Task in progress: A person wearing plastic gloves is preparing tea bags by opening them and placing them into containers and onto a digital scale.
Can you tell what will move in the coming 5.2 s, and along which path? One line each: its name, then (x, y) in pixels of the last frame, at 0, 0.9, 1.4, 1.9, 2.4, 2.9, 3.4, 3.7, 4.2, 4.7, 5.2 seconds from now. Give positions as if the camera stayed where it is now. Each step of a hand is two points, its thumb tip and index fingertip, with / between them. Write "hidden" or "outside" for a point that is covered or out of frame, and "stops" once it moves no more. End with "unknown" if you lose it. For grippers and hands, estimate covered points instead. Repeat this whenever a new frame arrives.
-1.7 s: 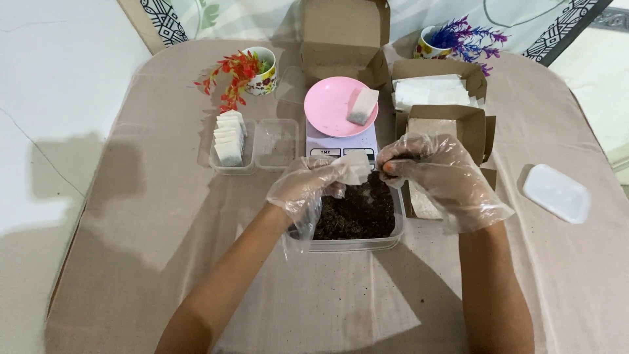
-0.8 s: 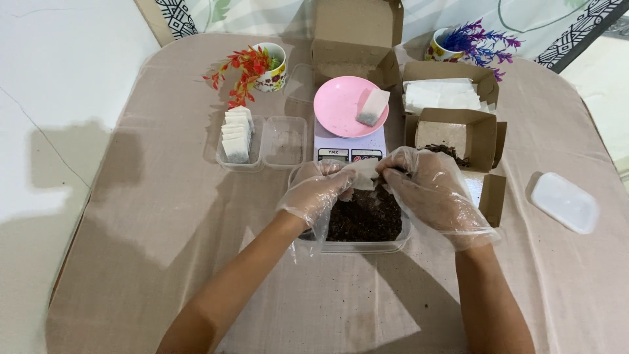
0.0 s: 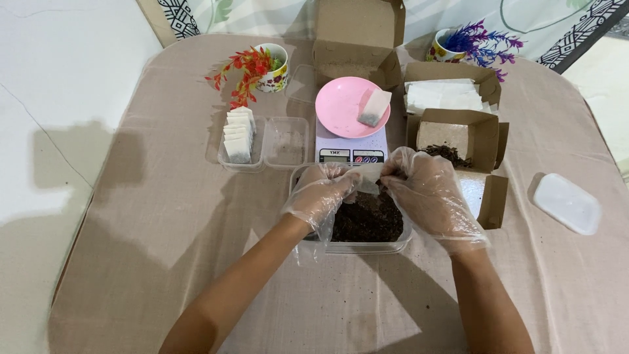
white paper tea bag with tea: (369, 177) (354, 164) (351, 158) (352, 159) (362, 171) (365, 176) (366, 178) (361, 168) (363, 177) (371, 175) (372, 169)
left hand: (348, 178)/(359, 174) (346, 161)/(345, 161) (336, 158)/(343, 158) (338, 161)/(342, 157) (345, 178)/(349, 178) (365, 170)/(360, 183) (367, 170)/(361, 184) (355, 164)/(355, 163) (359, 166)/(371, 176) (357, 186)/(356, 182) (355, 191)/(364, 185)
right hand: (388, 177)/(379, 177) (382, 171)/(376, 179) (362, 209)/(367, 196) (367, 198)/(367, 196) (384, 176)/(375, 169) (391, 172)/(380, 171) (383, 171)/(379, 170) (394, 176)/(389, 170) (374, 189)/(377, 171) (388, 170)/(385, 172) (369, 181)/(378, 172)

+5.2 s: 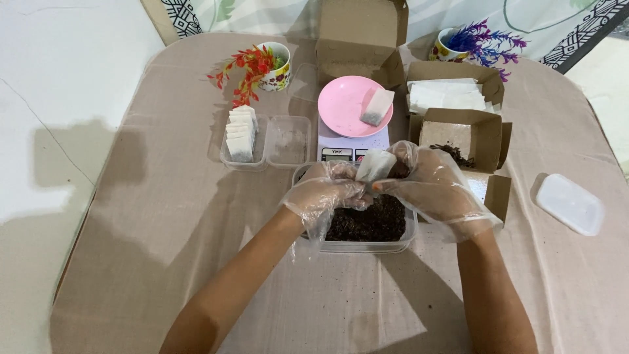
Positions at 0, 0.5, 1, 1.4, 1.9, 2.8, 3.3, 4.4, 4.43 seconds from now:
white paper tea bag with tea: (374, 168) (366, 163) (360, 165) (360, 171) (355, 166) (370, 174) (355, 167) (375, 169) (376, 170)
left hand: (358, 190)/(366, 184) (355, 181)/(367, 172) (362, 159)/(362, 167) (358, 163)/(349, 172) (355, 156)/(348, 160) (368, 166)/(356, 172) (353, 157)/(348, 158) (377, 187)/(375, 177) (373, 186)/(371, 179)
right hand: (372, 180)/(381, 171) (366, 183)/(377, 178) (359, 182)/(365, 175) (376, 193)/(374, 188) (365, 194)/(370, 196) (355, 185)/(354, 180) (366, 189)/(366, 187) (374, 167)/(376, 168) (373, 169)/(376, 171)

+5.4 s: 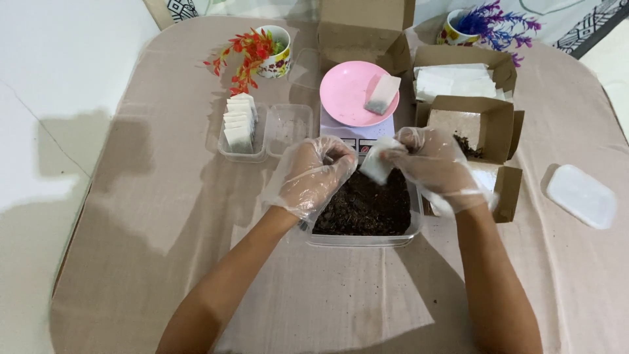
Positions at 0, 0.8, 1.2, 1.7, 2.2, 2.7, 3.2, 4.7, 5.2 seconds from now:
white paper tea bag with tea: (379, 160) (375, 144) (375, 141) (372, 135) (365, 139) (371, 137) (377, 144) (385, 130) (372, 128)
left hand: (356, 159)/(353, 159) (379, 157)/(367, 142) (380, 148)/(366, 136) (368, 149)/(360, 144) (355, 152)/(356, 142) (367, 149)/(348, 151) (376, 153)/(362, 158) (345, 137)/(359, 115) (344, 144)/(354, 127)
right hand: (378, 155)/(386, 166) (364, 162)/(369, 146) (372, 156)/(378, 143) (368, 148)/(373, 137) (369, 149)/(379, 131) (367, 141)/(391, 135) (380, 133)/(390, 135) (364, 148)/(366, 123) (372, 143)/(375, 135)

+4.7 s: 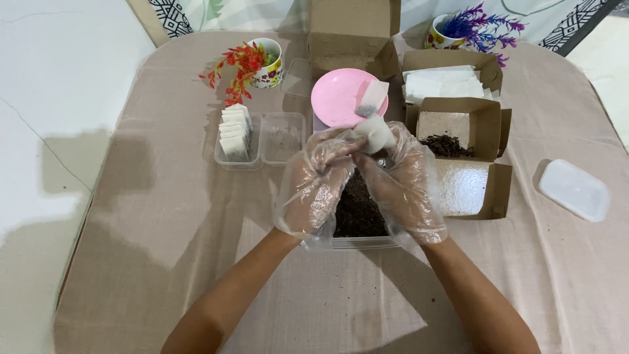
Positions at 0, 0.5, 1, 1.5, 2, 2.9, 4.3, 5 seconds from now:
white paper tea bag with tea: (374, 135) (358, 133) (345, 139) (349, 137) (358, 165) (330, 88) stops
left hand: (336, 143)/(349, 121) (332, 149)/(342, 133) (338, 147)/(338, 137) (358, 155)/(349, 141) (367, 180)/(366, 172) (347, 169)/(332, 192) (340, 170)/(345, 158) (339, 163)/(347, 151)
right hand: (351, 153)/(352, 128) (357, 147)/(360, 139) (360, 149)/(359, 141) (362, 150)/(363, 151) (361, 155)/(365, 153) (333, 72)/(330, 68) (415, 91)/(406, 89) (422, 93)/(425, 86)

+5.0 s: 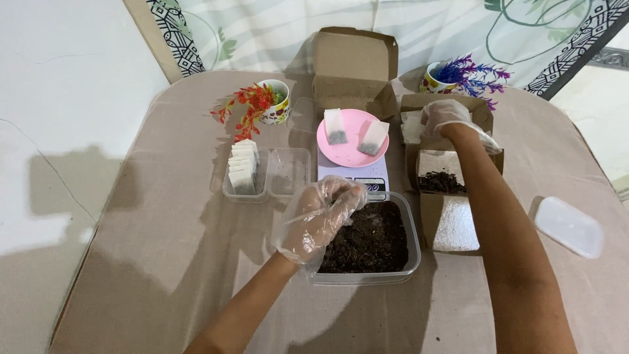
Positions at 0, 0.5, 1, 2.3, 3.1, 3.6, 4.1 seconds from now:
empty white paper tea bag: hidden (444, 93) (432, 141) (375, 188) (401, 212) (392, 211) (390, 215)
left hand: (349, 200)/(356, 188) (361, 193)/(364, 173) (384, 193)/(369, 162) (377, 166)/(366, 173) (366, 174)/(372, 167) (372, 181)/(376, 171) (366, 188)/(375, 178)
right hand: (421, 131)/(423, 125) (453, 91)/(445, 90) (439, 127)/(439, 128) (364, 195)/(373, 186) (393, 190)/(390, 171) (387, 187)/(382, 174) (376, 195)/(378, 182)

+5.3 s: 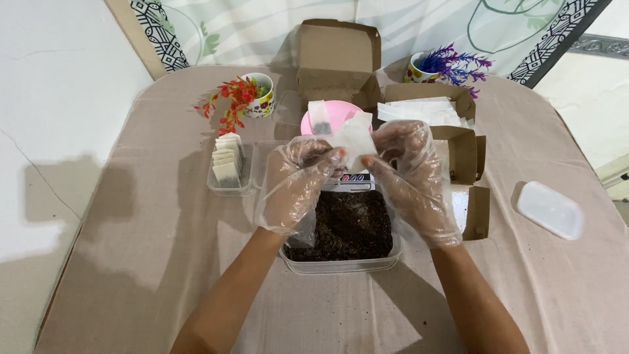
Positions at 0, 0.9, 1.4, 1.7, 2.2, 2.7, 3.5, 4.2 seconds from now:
empty white paper tea bag: (354, 144) (364, 165) (363, 168) (359, 168) (348, 165) (355, 165) (354, 173) (353, 155)
left hand: (338, 155)/(345, 162) (354, 159)/(350, 153) (353, 157)/(348, 166) (349, 152)/(345, 171) (338, 151)/(335, 162) (341, 153)/(342, 164) (349, 165)/(344, 165) (354, 164)/(353, 156)
right hand: (364, 153)/(372, 137) (369, 152)/(376, 152) (357, 155)/(367, 135) (356, 171)/(363, 164) (340, 192)/(335, 178) (344, 193)/(338, 173) (367, 167)/(371, 168) (363, 161)/(358, 157)

